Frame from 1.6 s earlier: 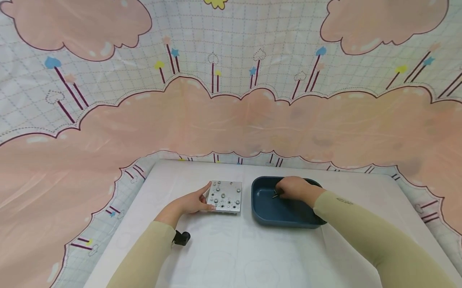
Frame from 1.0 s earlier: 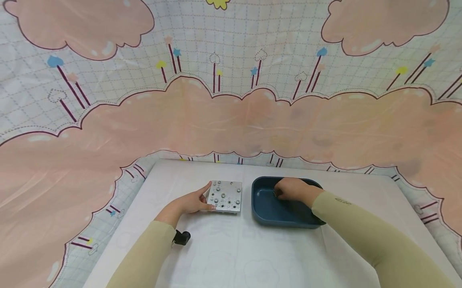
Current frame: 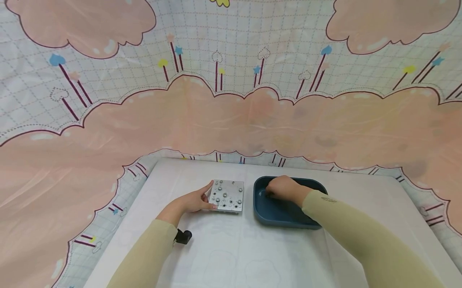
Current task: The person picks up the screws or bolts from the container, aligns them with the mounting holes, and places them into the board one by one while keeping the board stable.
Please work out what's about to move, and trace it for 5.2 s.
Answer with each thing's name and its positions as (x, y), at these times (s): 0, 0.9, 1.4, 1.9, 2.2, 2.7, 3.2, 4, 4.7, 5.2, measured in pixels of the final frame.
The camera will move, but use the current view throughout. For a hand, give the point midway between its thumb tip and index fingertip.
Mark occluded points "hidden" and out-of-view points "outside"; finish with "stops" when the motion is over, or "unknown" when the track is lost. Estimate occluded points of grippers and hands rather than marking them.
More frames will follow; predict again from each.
small silver screw: hidden hidden (258, 181) (244, 183) (231, 187) (218, 192) stops
right hand: (264, 196) (259, 193) (253, 182) (240, 184) (226, 187) (213, 191) (210, 190) (210, 189) (229, 180) (260, 183)

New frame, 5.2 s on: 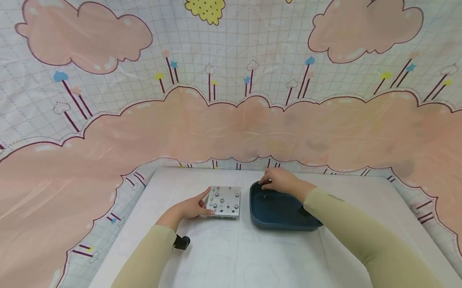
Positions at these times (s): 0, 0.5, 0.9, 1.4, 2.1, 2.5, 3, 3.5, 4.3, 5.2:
small silver screw: hidden hidden hidden hidden hidden (262, 191) (262, 186) (252, 192) (229, 203) (228, 206)
right hand: (255, 187) (260, 195) (260, 197) (260, 198) (258, 196) (256, 194) (257, 187) (247, 193) (224, 204) (223, 207)

